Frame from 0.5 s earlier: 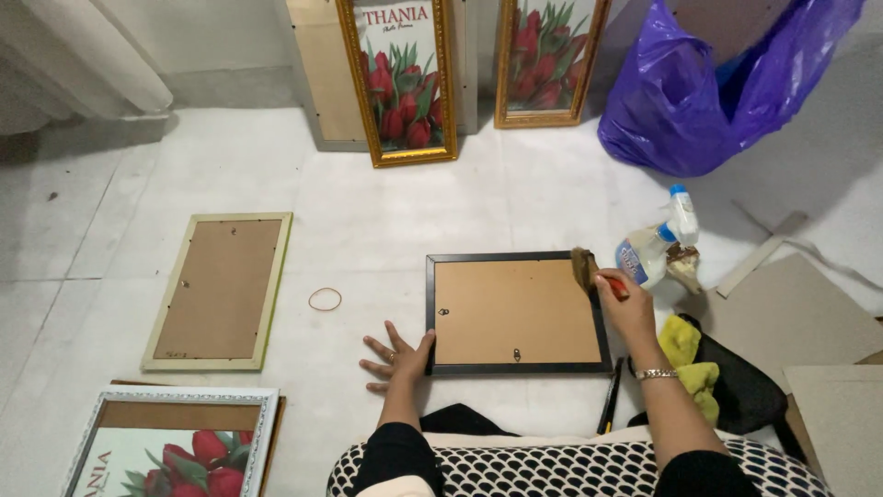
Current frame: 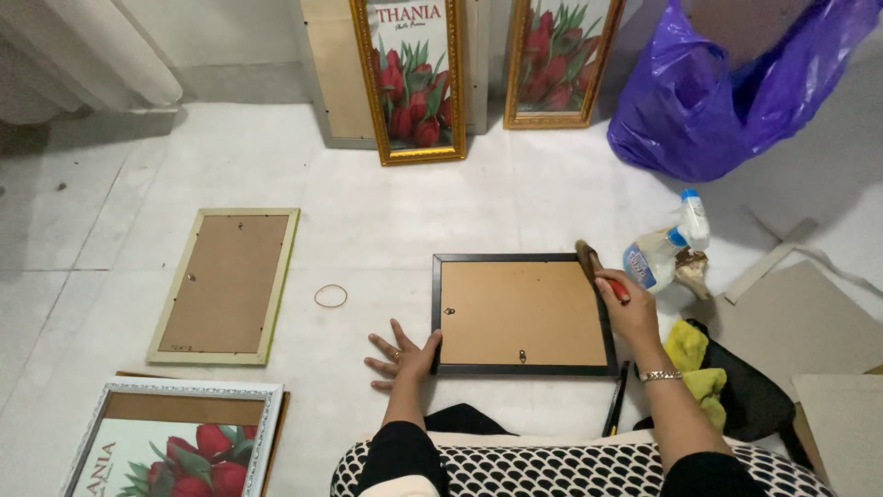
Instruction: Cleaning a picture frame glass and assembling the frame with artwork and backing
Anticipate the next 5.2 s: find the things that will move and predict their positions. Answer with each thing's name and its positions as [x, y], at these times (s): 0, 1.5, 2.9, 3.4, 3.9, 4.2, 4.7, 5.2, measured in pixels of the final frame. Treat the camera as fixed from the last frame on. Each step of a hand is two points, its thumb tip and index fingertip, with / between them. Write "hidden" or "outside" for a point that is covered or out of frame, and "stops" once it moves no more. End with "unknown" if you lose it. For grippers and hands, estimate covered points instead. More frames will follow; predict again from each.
paintbrush with red handle: [600, 272] [515, 348] [655, 309] [606, 271] [482, 276] [480, 302] [567, 338] [566, 341]
left hand: [439, 328]/[391, 322] [421, 320]/[391, 322] [425, 320]/[391, 323] [427, 320]/[391, 323] [427, 321]/[392, 324] [420, 322]/[391, 325] [421, 323]/[391, 325] [410, 330]/[395, 329]
right hand: [598, 282]/[596, 276] [518, 343]/[517, 342] [641, 307]/[646, 309] [610, 267]/[612, 264] [476, 282]/[479, 274] [478, 301]/[480, 295] [559, 341]/[561, 339] [569, 336]/[568, 329]

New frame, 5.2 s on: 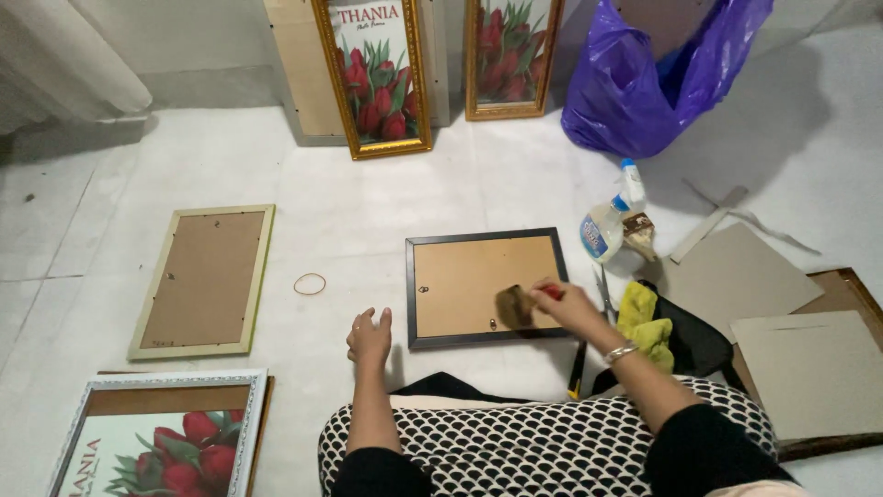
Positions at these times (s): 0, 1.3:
paintbrush with red handle: [528, 301] [621, 309]
left hand: [387, 309]/[374, 311] [415, 323]/[403, 321]
right hand: [531, 296]/[531, 292] [557, 313]/[572, 298]

